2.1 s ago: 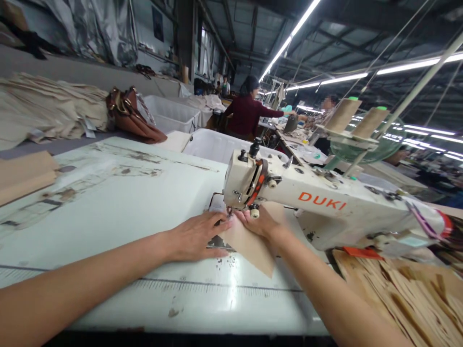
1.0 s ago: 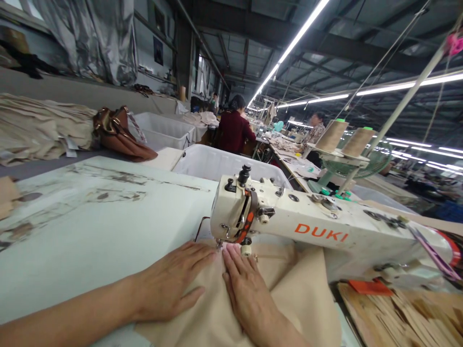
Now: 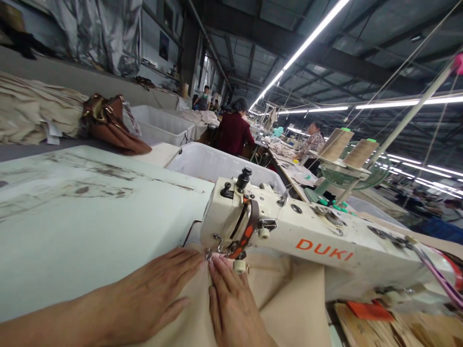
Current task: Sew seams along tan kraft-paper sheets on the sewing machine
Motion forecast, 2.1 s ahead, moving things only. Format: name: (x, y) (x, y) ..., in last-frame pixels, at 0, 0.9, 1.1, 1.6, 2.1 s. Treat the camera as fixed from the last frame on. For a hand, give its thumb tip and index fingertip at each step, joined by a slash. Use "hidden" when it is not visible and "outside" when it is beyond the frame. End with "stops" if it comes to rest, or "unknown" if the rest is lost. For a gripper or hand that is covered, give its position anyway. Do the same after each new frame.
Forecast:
tan panel with sewn-in zipper: (239, 310) (235, 309) (233, 313) (229, 322) outside
left hand: (182, 297)/(207, 264) (184, 294)/(208, 262) (185, 294)/(209, 262) (187, 295)/(209, 263) outside
right hand: (213, 288)/(209, 262) (214, 285)/(209, 261) (214, 285)/(208, 259) (215, 286)/(209, 261) outside

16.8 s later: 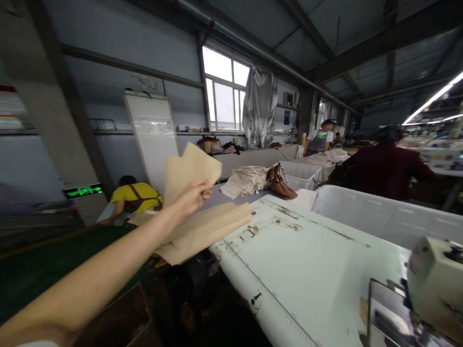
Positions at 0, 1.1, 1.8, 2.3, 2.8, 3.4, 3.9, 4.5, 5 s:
notched tan panel with slit: (187, 180) (321, 322) outside outside outside outside outside outside (350, 337)
left hand: (210, 177)/(212, 179) (382, 340)/(370, 306) outside/(407, 326) outside outside outside outside outside outside

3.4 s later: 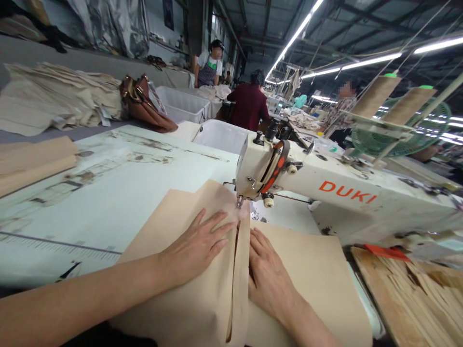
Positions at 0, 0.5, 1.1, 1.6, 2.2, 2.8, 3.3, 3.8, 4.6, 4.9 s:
rectangular tan sheet: (299, 284) (300, 284) (299, 278) (296, 259) (295, 247) (295, 266) (298, 274) stops
tan zipper strip: hidden hidden (235, 265) (238, 250) (238, 242) (238, 251) (242, 264) (244, 245) (241, 265) (244, 270)
notched tan panel with slit: (188, 265) (189, 263) (190, 253) (197, 236) (199, 225) (194, 241) (182, 271) (178, 269) (165, 266) (166, 266)
left hand: (224, 241)/(236, 227) (225, 241)/(236, 227) (231, 251)/(239, 228) (231, 241)/(243, 219) (231, 235)/(243, 212) (229, 235)/(242, 214) outside/(238, 338) (222, 311)/(227, 260) (212, 303)/(238, 272) (213, 312)/(238, 278)
right hand: (242, 263)/(230, 239) (242, 263)/(230, 237) (243, 238)/(237, 227) (249, 229)/(240, 215) (250, 224)/(240, 209) (255, 225)/(245, 209) outside (250, 265)/(241, 265) (246, 313)/(239, 312) (254, 309)/(250, 313)

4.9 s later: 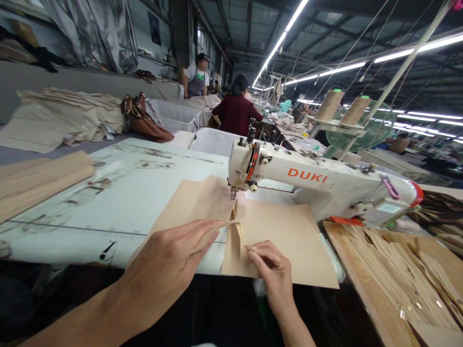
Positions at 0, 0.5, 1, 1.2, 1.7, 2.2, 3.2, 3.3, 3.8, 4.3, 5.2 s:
rectangular tan sheet: (277, 240) (277, 240) (277, 240) (277, 240) (281, 240) (281, 239) (282, 240) (280, 234) (279, 225) (278, 221) (281, 218)
tan zipper strip: (237, 234) (236, 232) (232, 238) (231, 238) (234, 236) (234, 234) (236, 218) (234, 216) (233, 208) (234, 216) (235, 211)
notched tan panel with slit: (188, 217) (189, 214) (189, 221) (190, 224) (193, 235) (194, 235) (195, 230) (194, 223) (197, 212) (200, 205) (196, 208)
left hand: (217, 236)/(230, 225) (216, 235)/(225, 227) (219, 243)/(230, 234) (219, 246)/(229, 238) (200, 287)/(231, 278) (208, 286)/(233, 279) unknown
right hand: (245, 257)/(242, 259) (245, 255)/(241, 258) (235, 267)/(229, 265) (233, 269)/(226, 263) (242, 279)/(232, 286) (246, 280)/(231, 279) (233, 243)/(228, 229) (234, 238)/(229, 228) (232, 225)/(229, 216) (242, 215)/(229, 204) (240, 195)/(240, 190)

